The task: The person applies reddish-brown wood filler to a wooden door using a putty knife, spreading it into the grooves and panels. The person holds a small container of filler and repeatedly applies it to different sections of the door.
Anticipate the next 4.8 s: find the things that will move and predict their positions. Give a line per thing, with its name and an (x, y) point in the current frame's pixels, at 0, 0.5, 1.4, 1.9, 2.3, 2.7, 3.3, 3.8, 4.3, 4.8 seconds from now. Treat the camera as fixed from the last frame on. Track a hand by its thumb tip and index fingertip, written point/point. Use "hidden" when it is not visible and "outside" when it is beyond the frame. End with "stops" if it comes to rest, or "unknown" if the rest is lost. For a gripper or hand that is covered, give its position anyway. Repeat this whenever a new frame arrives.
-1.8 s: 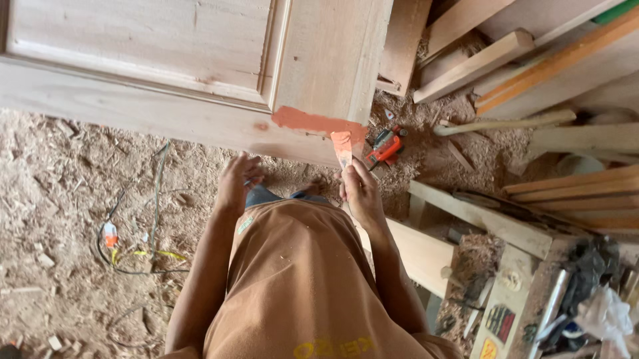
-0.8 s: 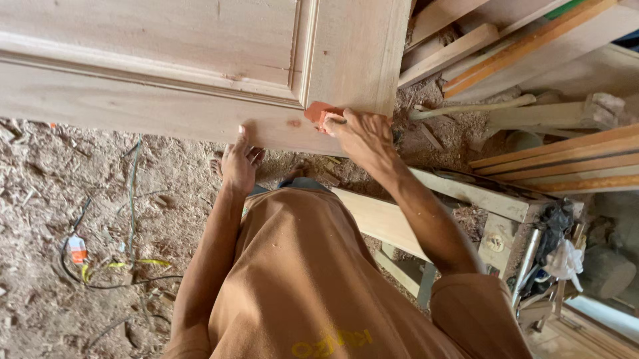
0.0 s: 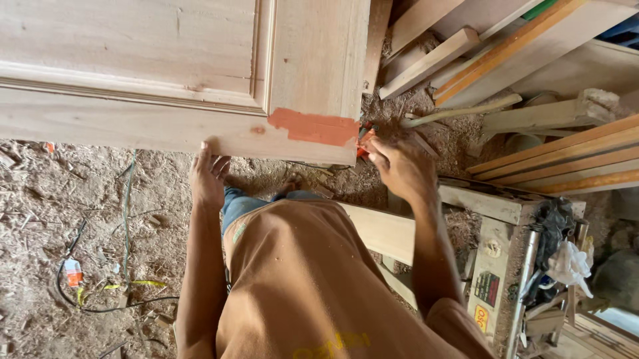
putty knife with dark handle: (371, 146) (305, 132) (202, 70) (205, 83) (195, 77) (189, 74) (219, 69) (239, 70) (221, 89) outside
left hand: (203, 146)/(214, 144) (151, 152)/(180, 148) (89, 133)/(103, 135) (86, 128)/(95, 130) (87, 129)/(96, 128) (85, 130)/(96, 128) (92, 135)/(102, 143) (96, 138)/(103, 140) (101, 138)/(109, 139) outside/(2, 150)
right hand: (376, 156)/(375, 143) (304, 139)/(307, 129) (200, 83)/(204, 59) (200, 81)/(212, 84) (195, 88)/(198, 74) (197, 88)/(190, 81) (236, 62)/(229, 62) (241, 65)/(233, 69) (229, 67)/(218, 90) outside

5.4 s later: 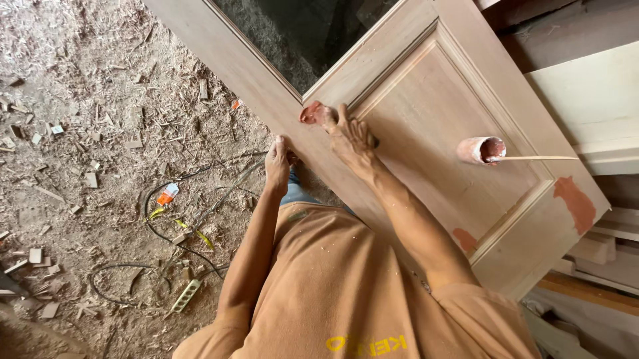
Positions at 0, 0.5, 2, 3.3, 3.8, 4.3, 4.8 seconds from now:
putty knife with dark handle: (326, 118) (320, 114) (469, 272) (492, 255) (493, 265) (499, 259) (497, 267)
left hand: (278, 137)/(290, 146) (282, 135)/(296, 140) (418, 148)/(406, 148) (463, 133)/(455, 134) (458, 132)/(448, 134) (462, 135)/(448, 135) (456, 131)/(444, 133)
right hand: (336, 123)/(328, 108) (330, 125)/(327, 122) (477, 271)/(461, 263) (491, 249)/(487, 255) (484, 248)/(486, 258) (486, 248)/(483, 249) (494, 266)/(492, 271)

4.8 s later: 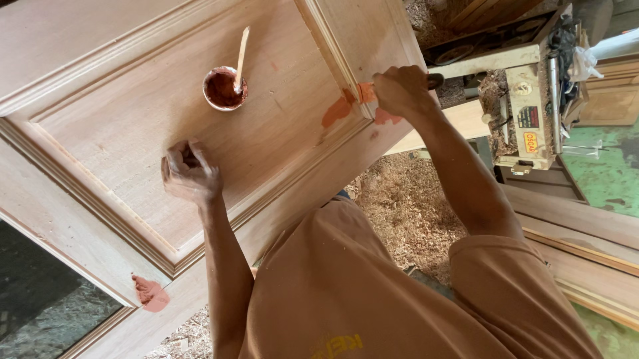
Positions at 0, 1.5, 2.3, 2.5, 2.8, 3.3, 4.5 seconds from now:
putty knife with dark handle: (384, 90) (361, 108) (380, 94) (374, 86) (375, 87) (374, 92) (364, 99)
left hand: (191, 140)/(192, 150) (189, 135)/(190, 141) (184, 138)/(186, 145) (183, 137)/(185, 145) (184, 136)/(185, 146) (181, 138)/(181, 147) (187, 130)/(186, 138)
right hand: (382, 94)/(387, 96) (365, 103)/(367, 99) (363, 109)/(369, 109) (354, 98)/(357, 96) (363, 92)/(366, 99) (368, 92)/(369, 90) (367, 114)/(361, 80)

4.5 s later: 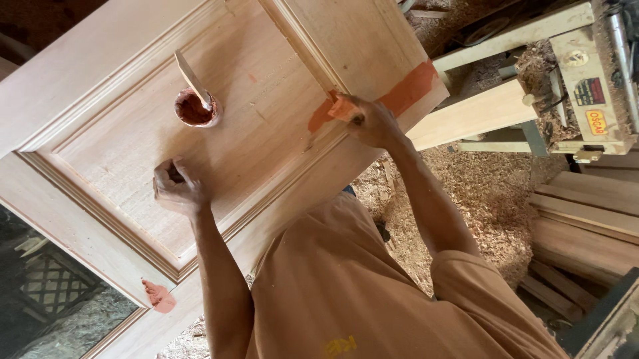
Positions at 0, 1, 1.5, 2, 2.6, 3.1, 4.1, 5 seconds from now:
putty knife with dark handle: (347, 112) (362, 111) (316, 136) (262, 160) (176, 203) (201, 145) (175, 165) (124, 192)
filler container with stirring stick: (198, 108) (198, 108) (198, 108) (198, 108) (198, 108) (201, 102) (148, 91) (148, 91)
left hand: (174, 158)/(177, 164) (180, 152)/(179, 156) (229, 185)/(229, 185) (241, 208)/(240, 207) (247, 223)/(243, 217) (245, 218)/(239, 217) (240, 213)/(233, 213) (224, 224)/(221, 227)
right hand: (352, 126)/(343, 93) (361, 124)/(351, 106) (314, 148)/(312, 140) (278, 161)/(255, 133) (193, 194)/(155, 167) (216, 132)/(195, 97) (203, 160)/(193, 149) (150, 169)/(152, 177)

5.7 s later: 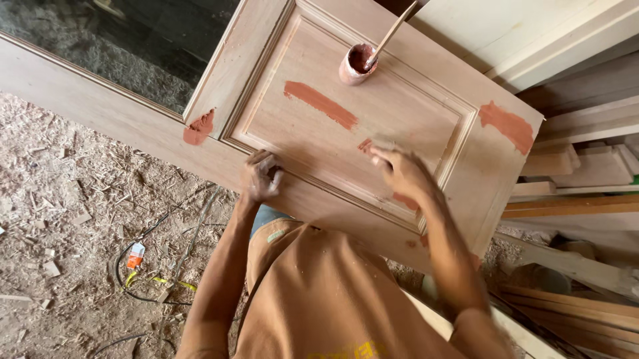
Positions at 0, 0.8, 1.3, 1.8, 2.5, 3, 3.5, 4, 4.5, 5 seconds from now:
putty knife with dark handle: (375, 152) (366, 179) (375, 190) stops
small white glue bottle: hidden hidden hidden hidden hidden hidden (412, 298) (346, 242) (292, 180) (240, 120)
left hand: (278, 170)/(276, 167) (292, 174)/(280, 143) (291, 182)/(289, 158) (311, 257)/(310, 255) (264, 223)/(255, 218) (282, 240)/(273, 234) (402, 306)/(411, 278) (320, 251)/(324, 230) (263, 188)/(261, 179) (198, 141)/(195, 151)
right hand: (377, 160)/(369, 149) (362, 187)/(354, 186) (394, 208)/(404, 204) (494, 351)/(491, 350) outside (516, 343)/(516, 345) (421, 309)/(430, 297) (344, 246)/(343, 232) (270, 184)/(261, 174) (243, 127)/(236, 116)

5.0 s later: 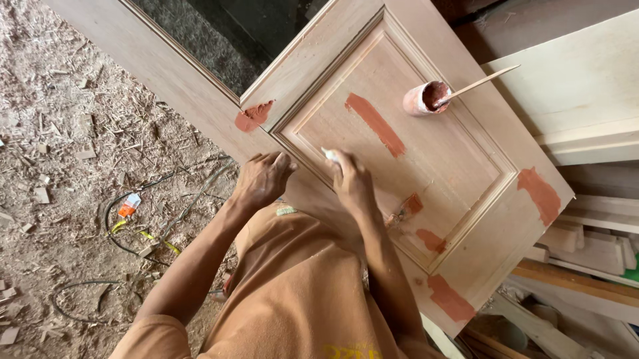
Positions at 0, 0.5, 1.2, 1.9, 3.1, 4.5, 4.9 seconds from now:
small white glue bottle: (332, 157) (313, 136) (330, 158) (353, 175) (321, 199) (381, 196) (347, 188)
left hand: (293, 162)/(285, 167) (285, 164)/(274, 167) (281, 160)/(271, 165) (288, 163)/(278, 165) (300, 183)/(294, 186) (328, 193)/(325, 191) (336, 177)/(334, 179)
right hand: (333, 163)/(331, 152) (312, 140)/(321, 137) (334, 162)/(337, 160) (356, 183)/(356, 174) (320, 202)/(320, 192) (377, 199)/(379, 192) (348, 198)/(354, 186)

